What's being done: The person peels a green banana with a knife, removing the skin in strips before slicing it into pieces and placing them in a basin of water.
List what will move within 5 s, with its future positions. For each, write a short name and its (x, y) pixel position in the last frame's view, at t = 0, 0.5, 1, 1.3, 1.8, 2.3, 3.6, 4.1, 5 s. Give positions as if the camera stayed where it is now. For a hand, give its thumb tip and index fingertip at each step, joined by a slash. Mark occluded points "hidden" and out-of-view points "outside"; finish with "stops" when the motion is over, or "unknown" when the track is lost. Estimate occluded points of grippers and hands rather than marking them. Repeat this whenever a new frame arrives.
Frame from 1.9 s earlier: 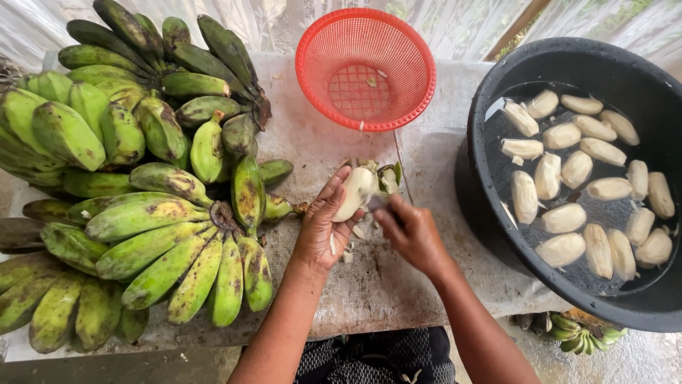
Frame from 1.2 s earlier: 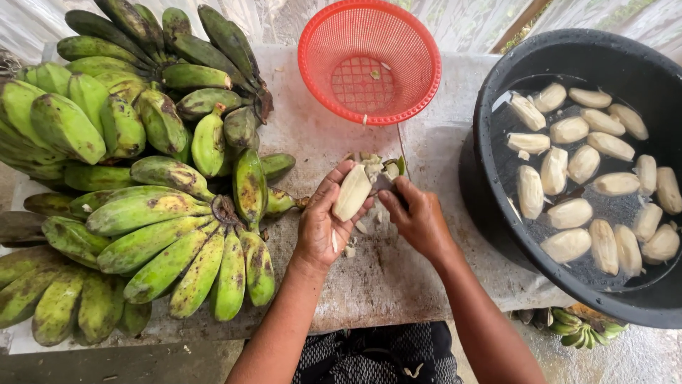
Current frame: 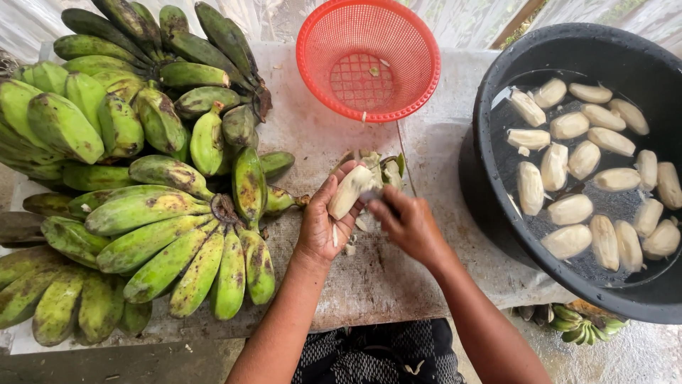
peeled pale banana: (351, 192) (351, 191) (348, 196) (349, 190) (348, 194) (352, 199) (509, 133) stops
green banana with brown spots: (249, 187) (249, 187) (249, 187) (249, 187) (249, 187) (249, 187) (249, 187) (305, 173) (358, 191)
kitchen knife: (374, 197) (354, 216) (377, 190) (350, 229) (369, 197) (385, 196) hidden hidden (363, 210)
left hand: (331, 178)/(350, 165) (336, 180)/(353, 164) (340, 187)/(345, 156) (339, 187)/(342, 155) (338, 194)/(337, 155) (354, 211)/(347, 175) (333, 221)/(337, 218) (303, 208)/(315, 184) (354, 217)/(350, 173)
right hand: (371, 206)/(372, 206) (355, 228)/(359, 221) (370, 198)/(380, 206) (348, 241)/(357, 239) (365, 207)/(372, 214) (382, 211)/(381, 207) (266, 185)/(277, 148) (305, 181)/(321, 157) (371, 228)/(368, 188)

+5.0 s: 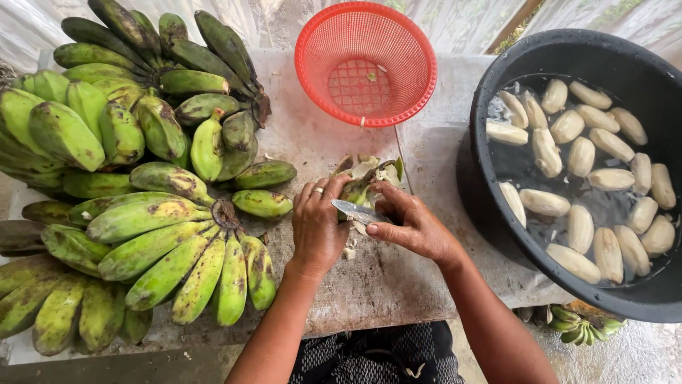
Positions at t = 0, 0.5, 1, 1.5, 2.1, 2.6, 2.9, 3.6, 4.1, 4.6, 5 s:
green banana with brown spots: (355, 194) (366, 194) (349, 204) (326, 193) (336, 187) (332, 185) (330, 184) (340, 193) (339, 195) (333, 192) (333, 188)
kitchen knife: (360, 213) (367, 198) (397, 206) (403, 223) (356, 207) (365, 216) (374, 228) (360, 209) (390, 227) (399, 232) (357, 220)
left hand: (352, 220)/(346, 177) (344, 203)/(350, 183) (373, 219)/(364, 192) (310, 187)/(317, 174) (318, 188)/(330, 178) (325, 193)/(330, 173) (329, 198)/(325, 175) (329, 197)/(333, 171) (339, 205)/(332, 164) (312, 184)/(327, 169) (308, 179)/(324, 160)
right hand: (369, 231)/(365, 191) (368, 210)/(370, 190) (407, 185)/(392, 192) (380, 194)/(409, 152) (350, 223)/(361, 173) (364, 214)/(365, 177) (374, 207)/(369, 182) (358, 222)/(367, 182) (395, 193)/(371, 180) (388, 199)/(375, 168) (353, 236)/(351, 185)

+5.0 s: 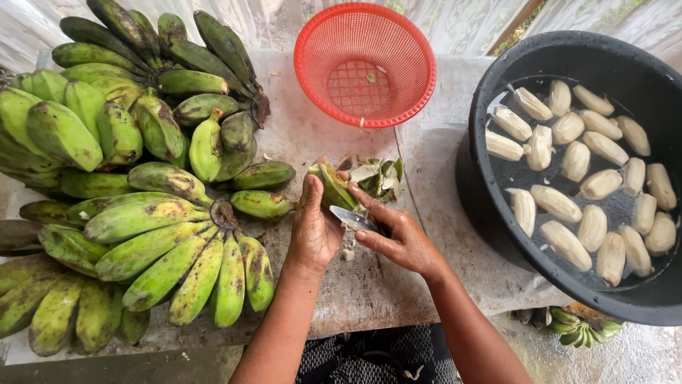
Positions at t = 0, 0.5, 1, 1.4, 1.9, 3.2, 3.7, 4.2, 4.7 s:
green banana with brown spots: (334, 189) (335, 190) (335, 190) (336, 187) (339, 186) (344, 202) (331, 198) stops
kitchen knife: (357, 221) (355, 219) (364, 235) (371, 237) (370, 236) (393, 231) (411, 214) (355, 226) (358, 220)
left hand: (308, 180)/(325, 161) (313, 179)/(329, 164) (313, 181)/(321, 157) (330, 193)/(328, 161) (343, 196)/(336, 167) (329, 201)/(335, 172) (297, 188)/(323, 166) (301, 180)/(323, 159) (307, 182)/(323, 161)
right hand: (353, 237)/(352, 186) (353, 237)/(354, 204) (363, 214)/(355, 194) (366, 216)/(346, 180) (366, 219)/(348, 183) (375, 195)/(363, 184) (395, 176)/(397, 148) (352, 244)/(351, 193) (354, 234)/(353, 199)

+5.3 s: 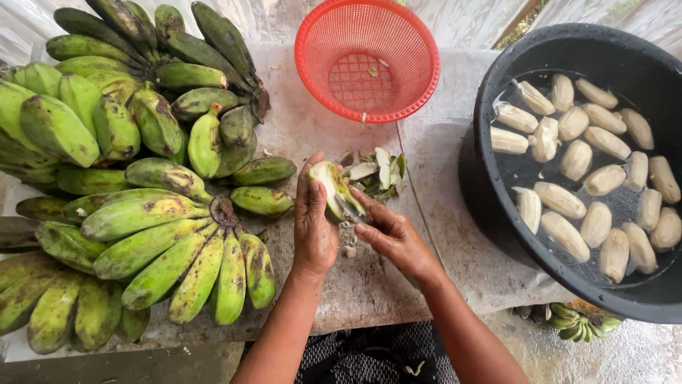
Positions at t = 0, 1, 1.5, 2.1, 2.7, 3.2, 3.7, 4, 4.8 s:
green banana with brown spots: (334, 191) (342, 190) (346, 188) (361, 197) (338, 182) (339, 187) (337, 191) (326, 190) (343, 201)
kitchen knife: (355, 217) (366, 220) (374, 230) (387, 242) (357, 223) (370, 241) (373, 233) (400, 216) (388, 227)
left hand: (311, 184)/(321, 155) (332, 192)/(338, 162) (353, 200)/(346, 166) (374, 213)/(359, 177) (320, 182)/(324, 157) (334, 191)/(330, 164) (331, 199)/(325, 167) (292, 186)/(310, 161) (316, 182)/(336, 167)
right hand: (355, 229)/(353, 190) (362, 217)/(361, 187) (370, 215)/(362, 183) (378, 198)/(366, 186) (353, 223)/(358, 183) (366, 204)/(354, 184) (372, 195)/(353, 189) (400, 179)/(377, 168) (375, 203)/(368, 178)

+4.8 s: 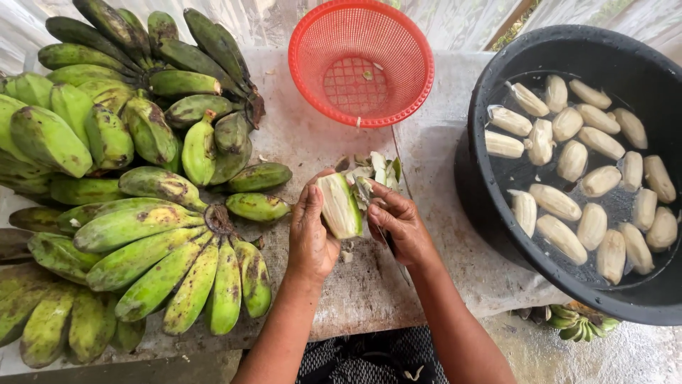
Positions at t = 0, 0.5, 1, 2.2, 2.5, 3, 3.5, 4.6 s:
green banana with brown spots: (339, 206) (343, 205) (334, 203) (337, 199) (336, 196) (338, 200) (347, 205) (333, 193)
kitchen knife: (385, 231) (379, 222) (378, 198) (360, 223) (366, 235) (371, 237) (376, 241) (350, 231)
left hand: (311, 188)/(331, 172) (316, 185)/(336, 173) (315, 185)/(326, 169) (318, 184)/(328, 169) (319, 186)/(326, 171) (332, 197)/(332, 175) (351, 213)/(347, 193) (309, 178)/(324, 164)
right hand: (371, 208)/(364, 181) (372, 199)/(370, 177) (370, 210)/(385, 165) (353, 238)/(354, 203) (359, 223)/(353, 200) (364, 221)/(364, 179) (375, 213)/(359, 197) (348, 247)/(352, 188)

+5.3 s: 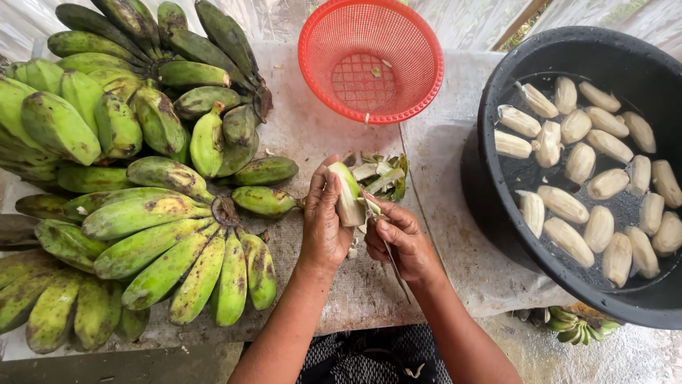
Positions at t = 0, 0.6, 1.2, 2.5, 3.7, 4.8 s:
green banana with brown spots: (346, 194) (343, 195) (340, 198) (353, 195) (335, 185) (337, 190)
kitchen knife: (385, 240) (370, 223) (372, 247) (379, 227) (361, 219) (379, 236)
left hand: (329, 178)/(336, 158) (329, 181)/(337, 168) (334, 190)/(335, 174) (371, 211)/(354, 174) (324, 188)/(325, 160) (325, 196)/(319, 169)
right hand: (380, 225)/(364, 195) (365, 225)/(360, 196) (375, 217)/(363, 204) (373, 225)/(366, 189) (358, 236)/(363, 187) (386, 204)/(366, 185)

